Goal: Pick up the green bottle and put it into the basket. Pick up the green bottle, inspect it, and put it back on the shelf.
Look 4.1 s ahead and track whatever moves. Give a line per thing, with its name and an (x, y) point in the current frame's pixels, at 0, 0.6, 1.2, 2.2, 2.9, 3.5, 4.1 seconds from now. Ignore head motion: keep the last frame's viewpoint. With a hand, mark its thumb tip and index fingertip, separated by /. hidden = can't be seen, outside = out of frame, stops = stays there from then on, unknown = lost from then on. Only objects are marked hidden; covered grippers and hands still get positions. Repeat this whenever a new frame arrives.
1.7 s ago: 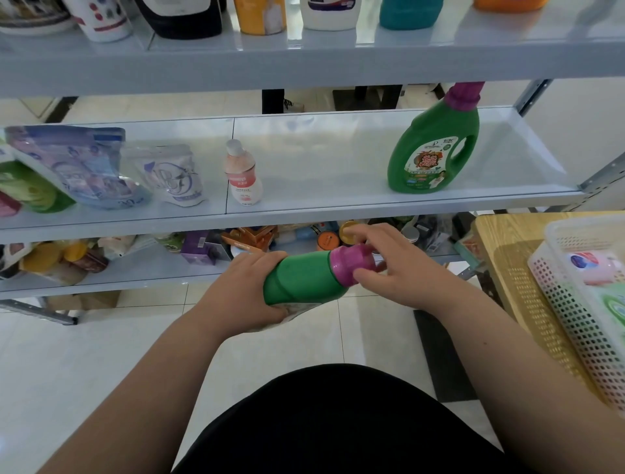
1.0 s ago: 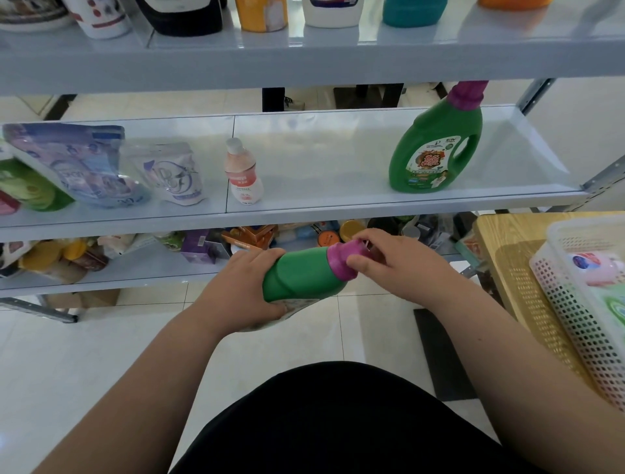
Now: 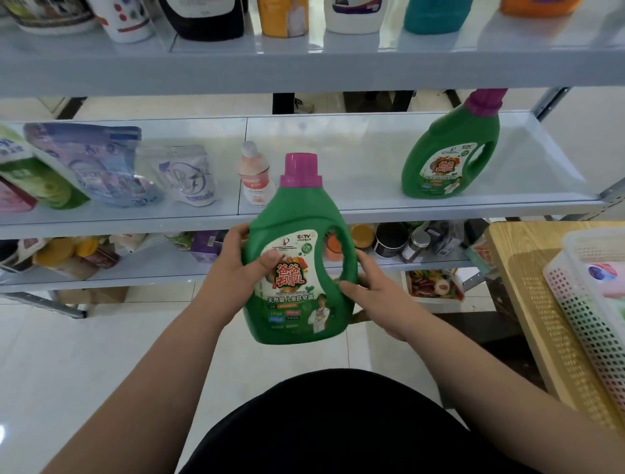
green detergent bottle with pink cap: (298, 262) (349, 280) (538, 297) outside outside stops
left hand: (281, 250)/(262, 227) (327, 273)/(323, 239) (552, 270)/(557, 243) outside/(624, 277) outside (541, 312)/(544, 287) (406, 277)/(408, 262)
right hand: (337, 281)/(340, 247) (389, 311)/(396, 283) (586, 343)/(601, 325) outside outside (592, 326)/(576, 317) (443, 285)/(438, 276)

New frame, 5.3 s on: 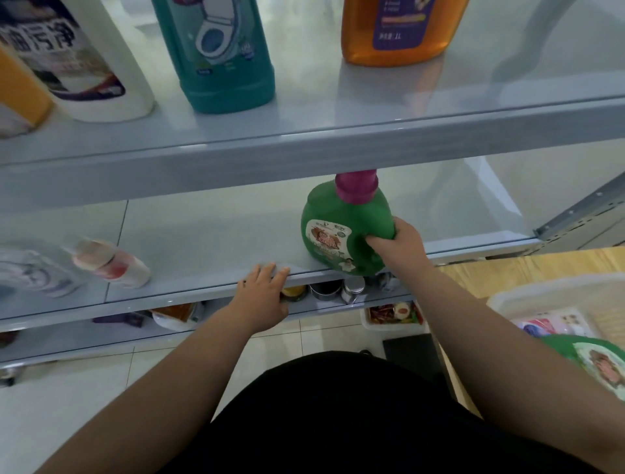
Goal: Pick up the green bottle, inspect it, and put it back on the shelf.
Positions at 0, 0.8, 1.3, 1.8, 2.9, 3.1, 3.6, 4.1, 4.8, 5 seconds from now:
green detergent bottle with pink cap: (347, 227) (323, 320) (343, 349) (360, 381) (273, 348) (250, 342) (219, 374) (194, 406) (246, 340) (274, 305)
left hand: (287, 301)/(285, 265) (267, 331)/(288, 324) (342, 388)/(377, 400) (359, 402)/(345, 381) (206, 359)/(239, 344) (194, 343)/(213, 335) (201, 424)/(177, 350) (165, 452)/(177, 355) (227, 379)/(217, 311) (250, 345)/(233, 287)
right hand: (365, 239)/(369, 230) (373, 307)/(336, 315) (394, 350)/(344, 334) (392, 357)/(368, 370) (308, 376)/(314, 339) (259, 407)/(285, 337) (252, 356)/(263, 346) (223, 360)/(237, 357) (264, 351)/(277, 310) (302, 314)/(294, 288)

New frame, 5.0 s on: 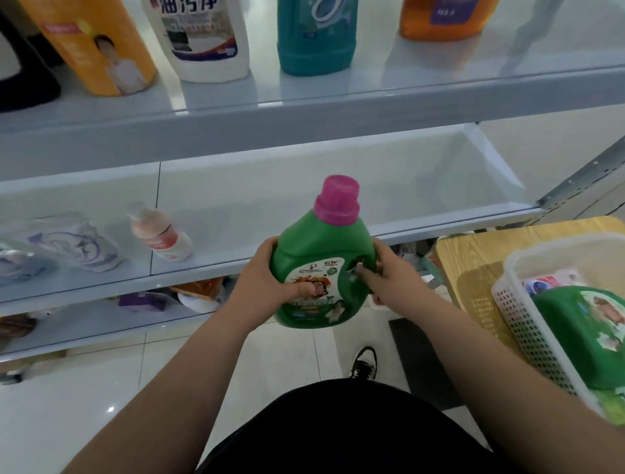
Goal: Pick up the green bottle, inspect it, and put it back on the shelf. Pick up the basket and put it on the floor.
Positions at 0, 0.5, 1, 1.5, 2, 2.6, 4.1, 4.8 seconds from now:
green detergent bottle with pink cap: (588, 330) (588, 330) (588, 330) (588, 330) (588, 330) (588, 330) (559, 370) (387, 390)
green detergent bottle with pink cap: (323, 264) (342, 210) (340, 195) stops
white plastic basket: (571, 318) (571, 318) (571, 318) (571, 318) (571, 318) (571, 318) (575, 376) (404, 375)
left hand: (315, 292)/(294, 243) (313, 260)/(290, 233) (313, 274)/(303, 238) (306, 282)/(309, 258) (389, 307)/(398, 295) (517, 283)/(525, 273) (494, 298)/(479, 307) (288, 383)/(280, 395)
right hand: (352, 269)/(349, 242) (380, 196)/(374, 174) (378, 177)/(373, 163) (385, 235)/(389, 214) (469, 343)/(465, 341) outside outside (542, 395)/(545, 402)

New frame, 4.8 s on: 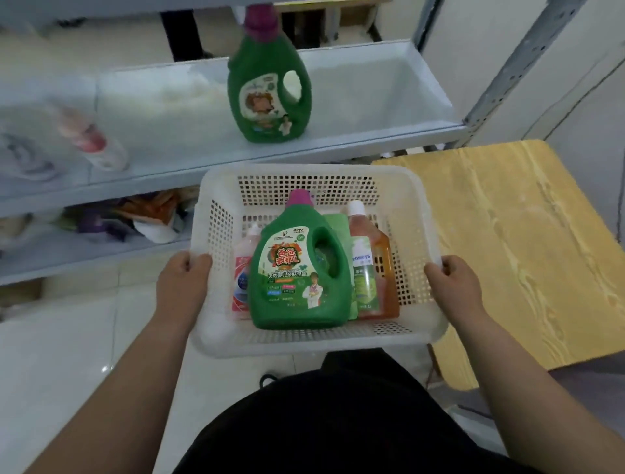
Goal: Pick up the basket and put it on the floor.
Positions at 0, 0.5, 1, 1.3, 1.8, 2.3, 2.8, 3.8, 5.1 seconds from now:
green detergent bottle with pink cap: (299, 268) (192, 295) (173, 370) (154, 400) (196, 381) (219, 365) (220, 360) (210, 355) (133, 372)
white plastic basket: (317, 259) (198, 273) (167, 351) (146, 382) (189, 368) (214, 357) (215, 353) (214, 347) (142, 366)
left hand: (204, 256)/(202, 271) (85, 357)/(93, 375) outside outside (198, 447)/(203, 446) (225, 410)/(227, 411) (226, 404)/(227, 408) (221, 381)/(222, 390) (173, 389)/(170, 406)
right hand: (429, 266)/(431, 272) (298, 226)/(305, 227) (211, 243)/(224, 238) (179, 275)/(184, 264) (188, 300)/(195, 293) (213, 306)/(219, 302) (214, 306)/(213, 300) (243, 303)/(235, 292) (172, 327)/(173, 313)

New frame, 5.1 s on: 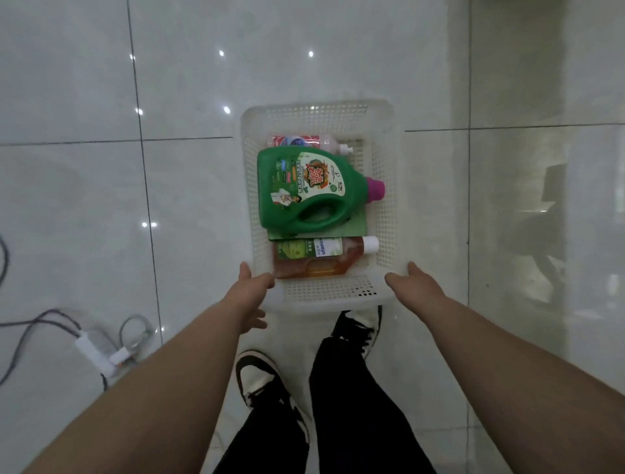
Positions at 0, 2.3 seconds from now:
green detergent bottle with pink cap: (312, 190) (577, 3)
white plastic basket: (320, 205) (529, 29)
left hand: (270, 284)/(244, 263) outside
right hand: (387, 272)/(410, 259) (500, 103)/(511, 132)

